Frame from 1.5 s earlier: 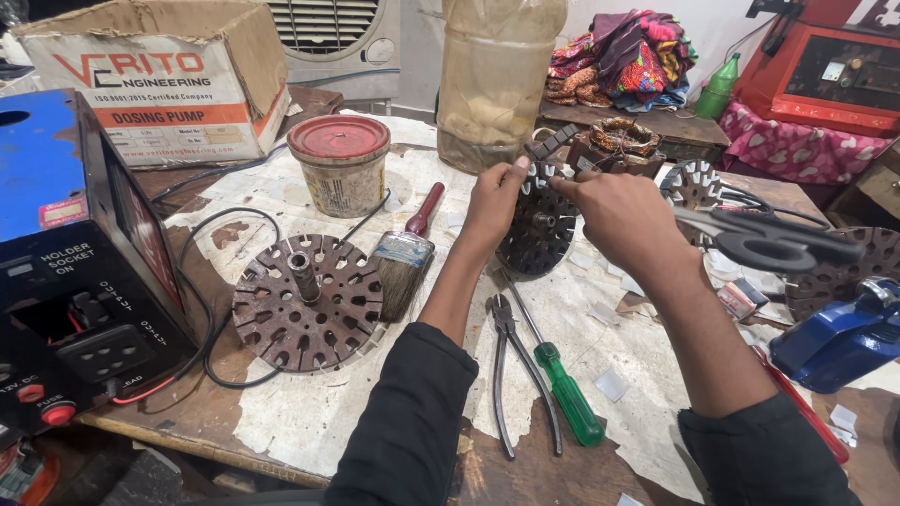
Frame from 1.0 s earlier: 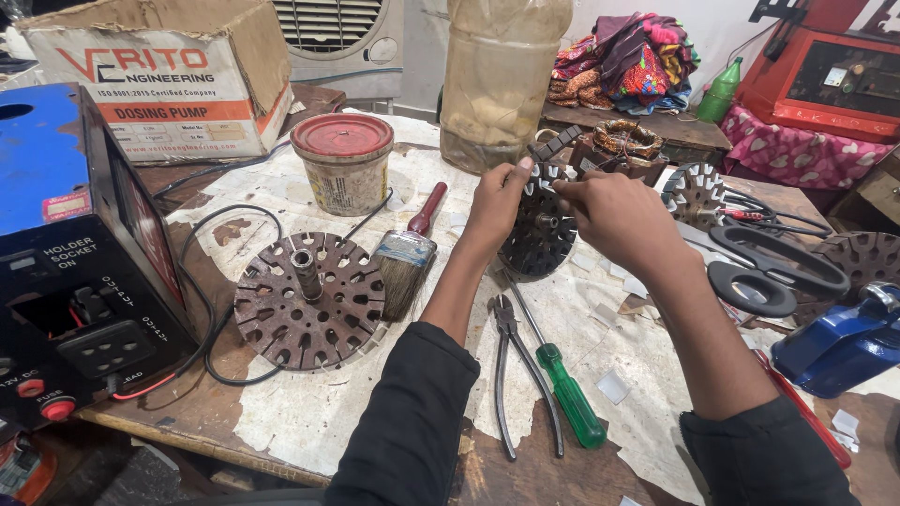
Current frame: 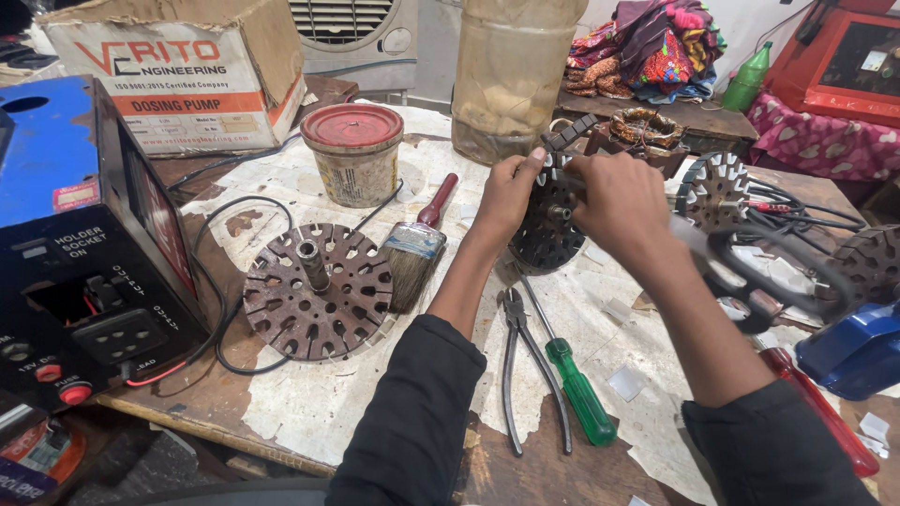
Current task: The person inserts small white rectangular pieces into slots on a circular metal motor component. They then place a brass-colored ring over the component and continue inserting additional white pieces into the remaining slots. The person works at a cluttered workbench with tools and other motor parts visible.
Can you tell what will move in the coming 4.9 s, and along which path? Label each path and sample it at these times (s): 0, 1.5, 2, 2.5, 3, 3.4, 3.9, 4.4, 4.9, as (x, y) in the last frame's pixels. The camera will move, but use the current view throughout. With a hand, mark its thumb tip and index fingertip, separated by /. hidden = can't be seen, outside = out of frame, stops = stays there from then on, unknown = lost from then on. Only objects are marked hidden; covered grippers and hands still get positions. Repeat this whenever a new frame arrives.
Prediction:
large black-handled scissors: (707, 250) (735, 228) (728, 219) (725, 214) (706, 180) (698, 218) (733, 217) (725, 232) (722, 234)
right hand: (580, 199)/(567, 172) (613, 204)/(588, 179) (606, 195)/(595, 195) (595, 190)/(593, 196) (586, 193)/(589, 186) (582, 191)/(579, 176) (623, 212)/(587, 185) (576, 200)/(584, 199) (572, 193)/(588, 202)

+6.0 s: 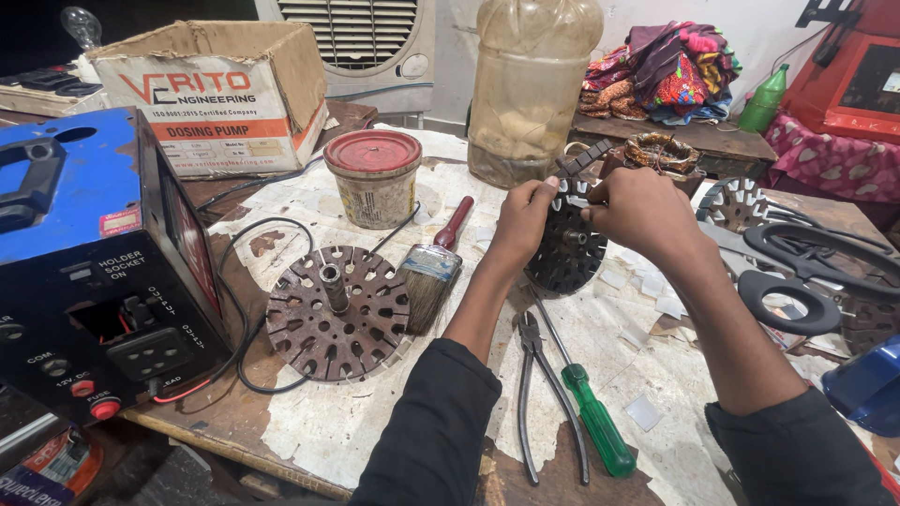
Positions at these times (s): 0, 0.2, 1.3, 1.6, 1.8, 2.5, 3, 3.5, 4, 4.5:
large black-handled scissors: (731, 249) (731, 252) (705, 252) (718, 237) (720, 228) (683, 266) (675, 278) (752, 242) (743, 248) (736, 230)
right hand: (587, 220)/(592, 207) (587, 213)/(604, 207) (591, 215)/(590, 219) (594, 214)/(592, 218) (596, 217)/(597, 211) (603, 212)/(610, 217) (611, 237)/(616, 211) (606, 217)/(608, 195) (602, 214)/(599, 202) (604, 211)/(610, 215)

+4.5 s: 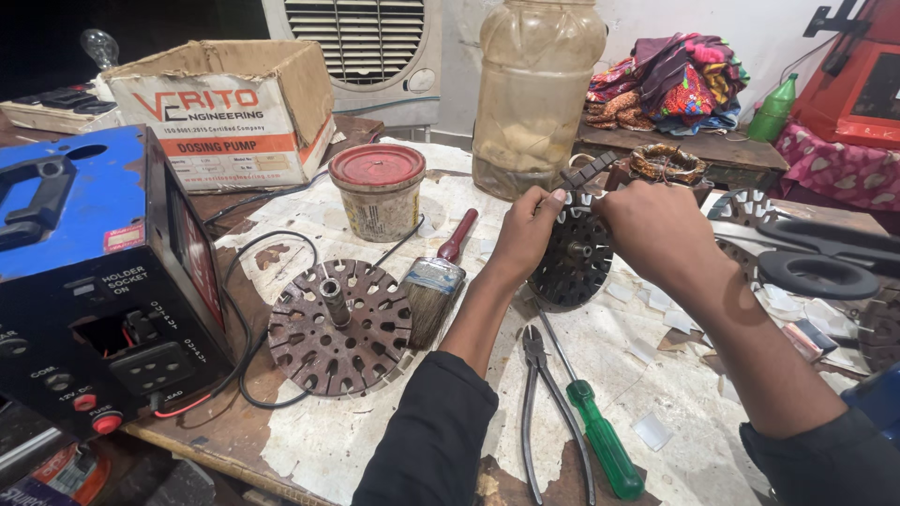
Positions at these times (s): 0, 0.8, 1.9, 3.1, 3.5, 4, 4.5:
large black-handled scissors: (745, 242) (741, 254) (745, 271) (761, 227) (698, 291) (687, 307) (687, 307)
left hand: (560, 191)/(557, 212) (563, 191)/(556, 212) (572, 206)/(557, 206) (539, 179)/(551, 190) (533, 181)/(551, 196) stops
right hand: (610, 222)/(616, 227) (616, 241)/(618, 229) (599, 223)/(601, 223) (628, 229)/(597, 210) (602, 243)/(603, 243) (578, 245)/(574, 207) (576, 243)/(566, 203)

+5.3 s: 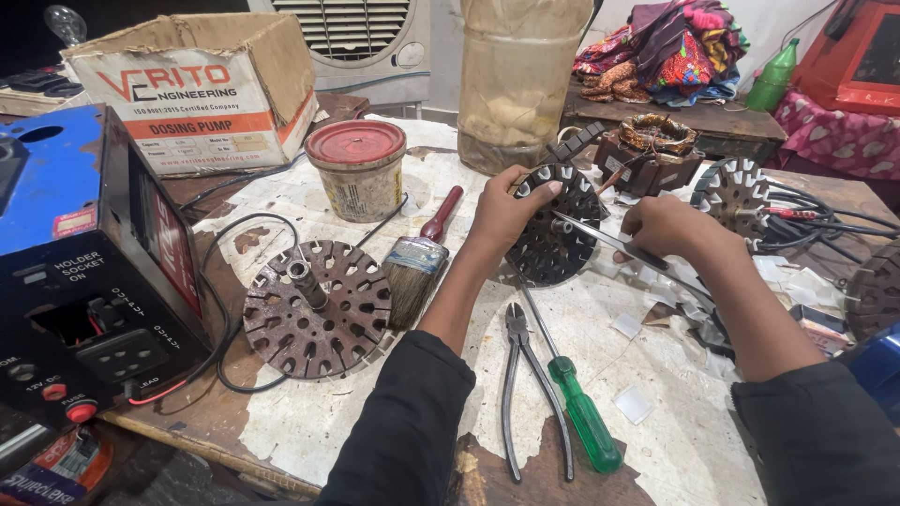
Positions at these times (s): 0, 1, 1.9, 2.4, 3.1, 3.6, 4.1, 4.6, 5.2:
small white insulation piece: hidden hidden hidden hidden (621, 176) (593, 179) (586, 193) (629, 202) hidden
left hand: (558, 186)/(547, 187) (542, 165)/(540, 195) (548, 164)/(535, 199) (543, 174)/(524, 179) (549, 184)/(562, 163) (585, 215)/(582, 187) (582, 202)/(575, 179) (581, 192)/(559, 153) (478, 167)/(500, 168)
right hand: (623, 261)/(631, 236) (618, 207)/(606, 195) (657, 284)/(666, 266) (652, 237)/(651, 228) (632, 179)/(630, 161) (601, 174)/(603, 166) (596, 195)/(596, 184) (633, 220)/(640, 193) (651, 275)/(649, 245)

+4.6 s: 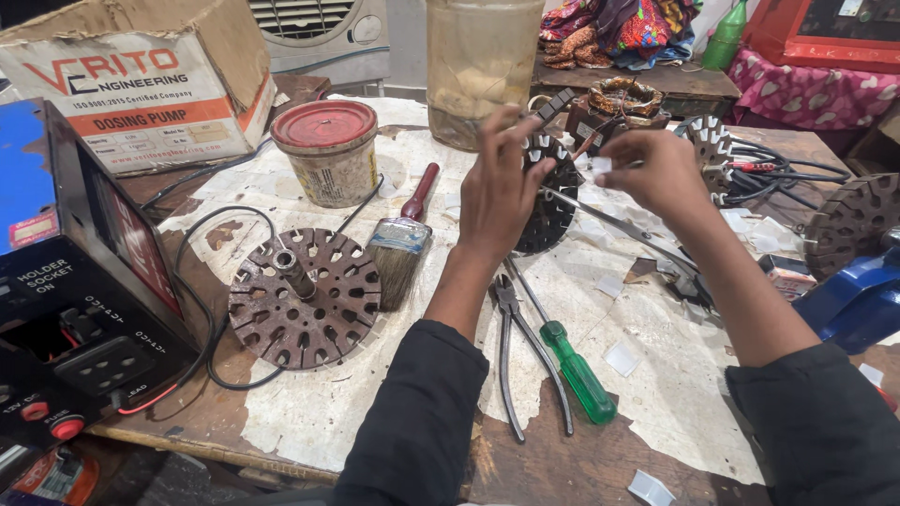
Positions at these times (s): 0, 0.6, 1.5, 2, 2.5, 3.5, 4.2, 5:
small white insulation piece: hidden hidden hidden hidden (582, 189) (569, 194) (560, 174) (569, 162)
left hand: (555, 161)/(531, 123) (451, 143)/(472, 142) (479, 142)/(498, 142) (479, 142)/(501, 144) (478, 142)/(504, 150) (488, 142)/(502, 179) (510, 142)/(508, 145) (560, 166)/(550, 163)
right hand: (606, 185)/(610, 157) (625, 237)/(622, 209) (623, 210)/(601, 198) (595, 223)/(594, 213) (582, 192)/(590, 195) (572, 257)/(573, 239) (561, 182)/(557, 183) (572, 171)/(570, 166)

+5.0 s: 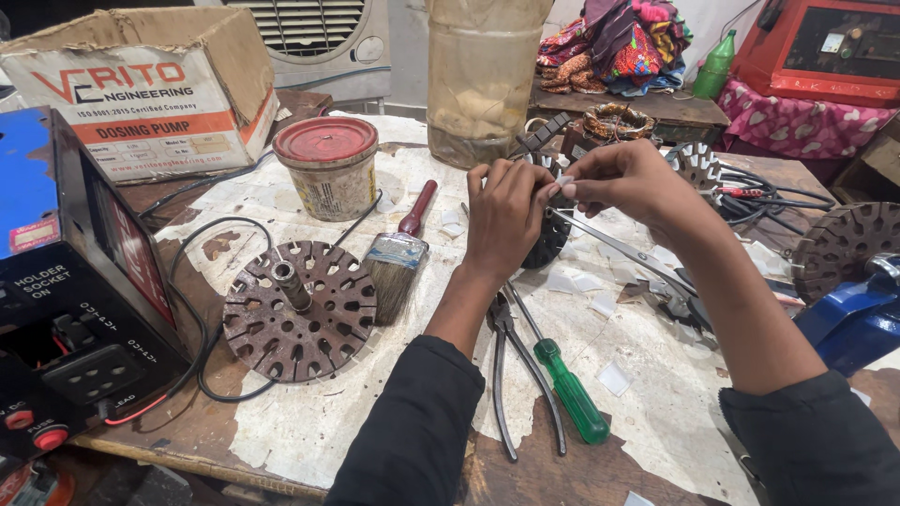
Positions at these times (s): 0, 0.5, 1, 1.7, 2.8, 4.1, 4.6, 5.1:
small white insulation piece: (564, 183) (560, 183) (560, 178) (543, 183) hidden hidden hidden hidden
left hand: (555, 186)/(546, 184) (547, 193)/(553, 181) (547, 188)/(545, 177) (522, 179)/(524, 160) (545, 206)/(539, 166) (545, 208)/(541, 166) (543, 209)/(544, 167) (538, 196)/(538, 165)
right hand: (566, 192)/(564, 187) (570, 186)/(558, 177) (571, 182)/(567, 184) (544, 188)/(548, 176) (558, 189)/(554, 172) (553, 182)/(555, 170) (554, 192)/(560, 186) (548, 196)/(535, 149)

